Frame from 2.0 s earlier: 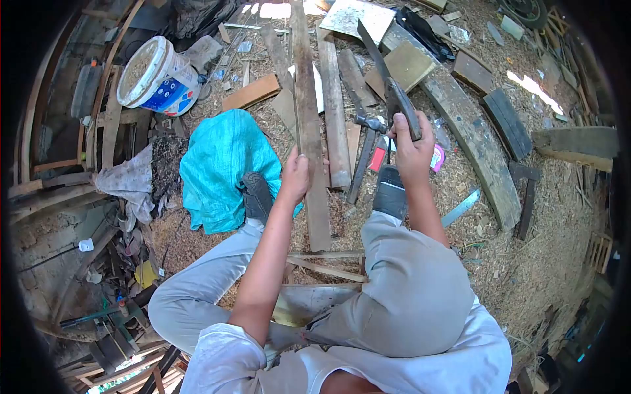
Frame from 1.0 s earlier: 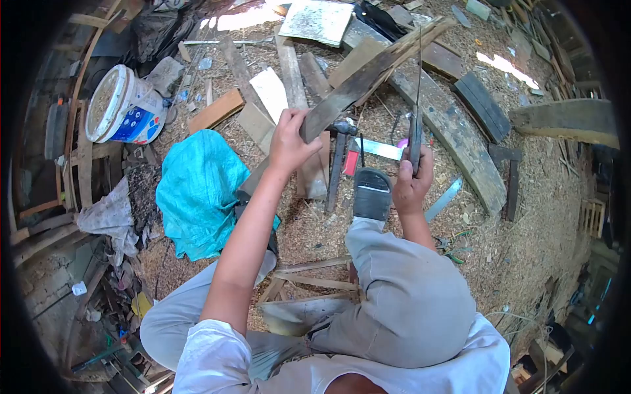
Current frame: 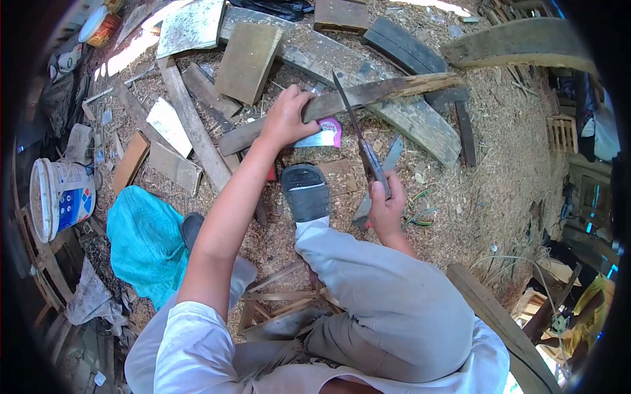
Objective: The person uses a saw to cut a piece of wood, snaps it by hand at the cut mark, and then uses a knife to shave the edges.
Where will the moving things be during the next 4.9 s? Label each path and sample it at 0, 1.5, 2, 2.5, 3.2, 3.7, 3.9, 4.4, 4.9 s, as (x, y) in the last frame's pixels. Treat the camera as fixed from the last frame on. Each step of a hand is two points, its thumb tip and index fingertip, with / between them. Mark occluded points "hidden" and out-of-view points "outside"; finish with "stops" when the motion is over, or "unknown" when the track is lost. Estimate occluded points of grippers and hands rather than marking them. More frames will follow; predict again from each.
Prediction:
long weathered wooden slat: (340, 100) (318, 115) stops
hand saw with dark handle: (361, 140) (329, 151) (326, 150) (329, 158) (333, 164) (325, 145) (332, 166) (325, 147) (334, 170)
left hand: (313, 121)/(313, 95) (290, 106)/(285, 121) stops
right hand: (373, 181)/(375, 180) (342, 189)/(349, 192) (337, 184)/(344, 190) (340, 189)/(348, 200) (344, 191)/(346, 200) (335, 178)/(338, 188) (342, 194)/(343, 202) (335, 177)/(341, 188) (343, 196)/(345, 206)

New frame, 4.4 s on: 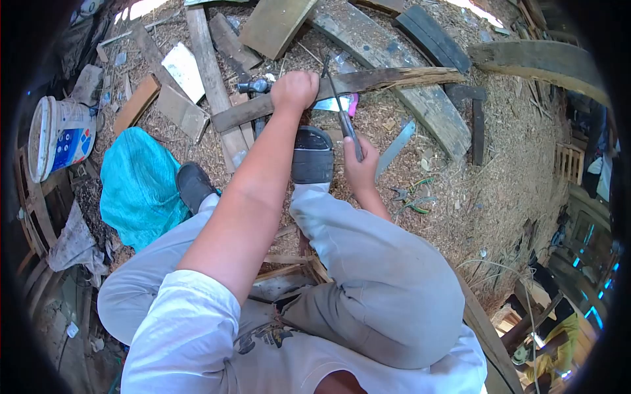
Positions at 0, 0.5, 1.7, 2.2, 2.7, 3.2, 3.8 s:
hand saw with dark handle: (341, 111) (346, 136) (339, 103) (346, 135) (338, 101) (343, 122) (338, 100)
right hand: (346, 142)/(350, 155) (351, 162)/(350, 174) (343, 127)/(344, 137) (347, 155)/(344, 164) (344, 130)/(342, 137) (344, 150)/(346, 159) (341, 123)/(342, 132)

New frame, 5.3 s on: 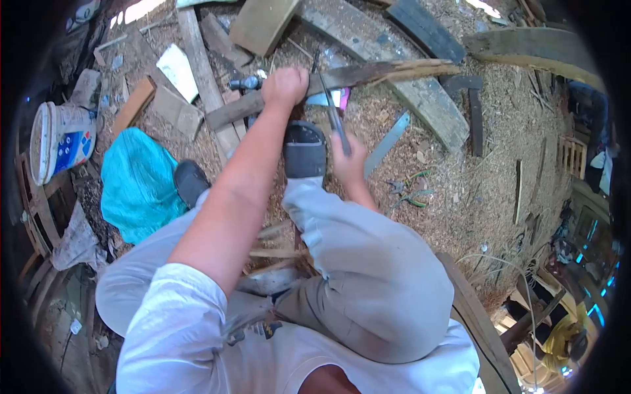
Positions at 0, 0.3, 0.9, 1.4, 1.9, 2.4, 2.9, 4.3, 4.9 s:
hand saw with dark handle: (331, 106) (327, 93) (333, 118) (328, 99) (336, 136) (328, 95) (335, 128) (334, 121) (328, 101)
right hand: (334, 133)/(335, 141) (331, 127)/(330, 133) (334, 143)/(335, 150) (331, 126)/(332, 130) (337, 151)/(339, 161) (331, 126)/(334, 136) (338, 156)/(336, 163) (336, 147)/(337, 157) (330, 124)/(331, 136)

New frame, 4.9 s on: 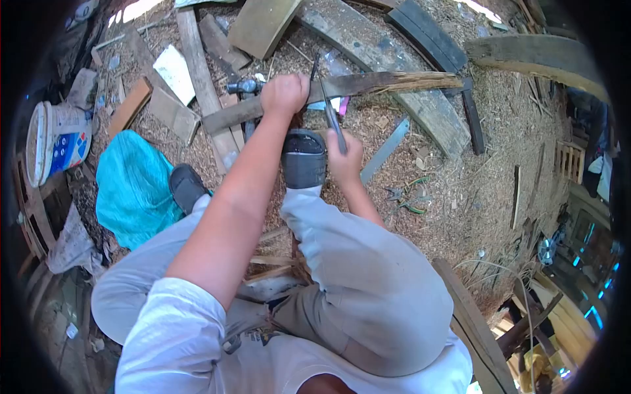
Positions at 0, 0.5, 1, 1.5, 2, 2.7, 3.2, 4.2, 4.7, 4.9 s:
hand saw with dark handle: (328, 106) (333, 122) (335, 145) (330, 112) (333, 125) (341, 132) (353, 122) (337, 111) (336, 114) (335, 116)
left hand: (303, 72)/(294, 85) (303, 71)/(294, 83) (303, 71)/(293, 84) (304, 76)/(295, 89) (305, 76)/(296, 89) (306, 76)/(299, 75) (305, 105)/(310, 81) (320, 89)/(303, 81) (310, 69)/(303, 78) (312, 68)/(303, 78)
right hand: (330, 131)/(330, 142) (337, 153)/(338, 165) (335, 161)/(336, 172) (332, 139)/(332, 152) (333, 154)/(333, 165) (346, 166)/(343, 175) (350, 154)/(348, 166) (341, 145)/(343, 159) stops

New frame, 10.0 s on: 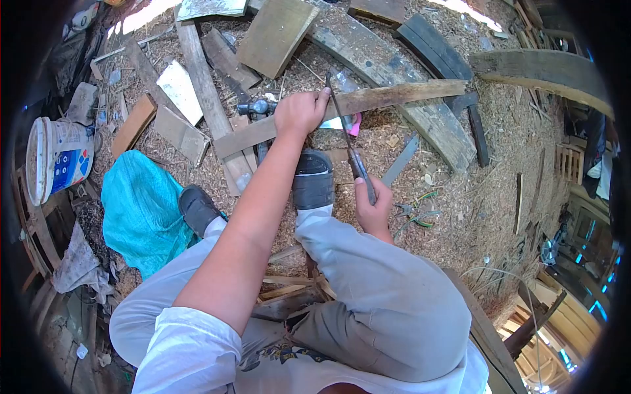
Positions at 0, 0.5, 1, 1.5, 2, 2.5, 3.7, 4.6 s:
right hand: (358, 177)/(361, 192) (359, 186)/(362, 200) (359, 186)/(360, 199) (359, 172)/(360, 185) (357, 172)/(360, 186) (357, 169)/(358, 183) (357, 166)/(357, 178) (358, 181)/(360, 194)

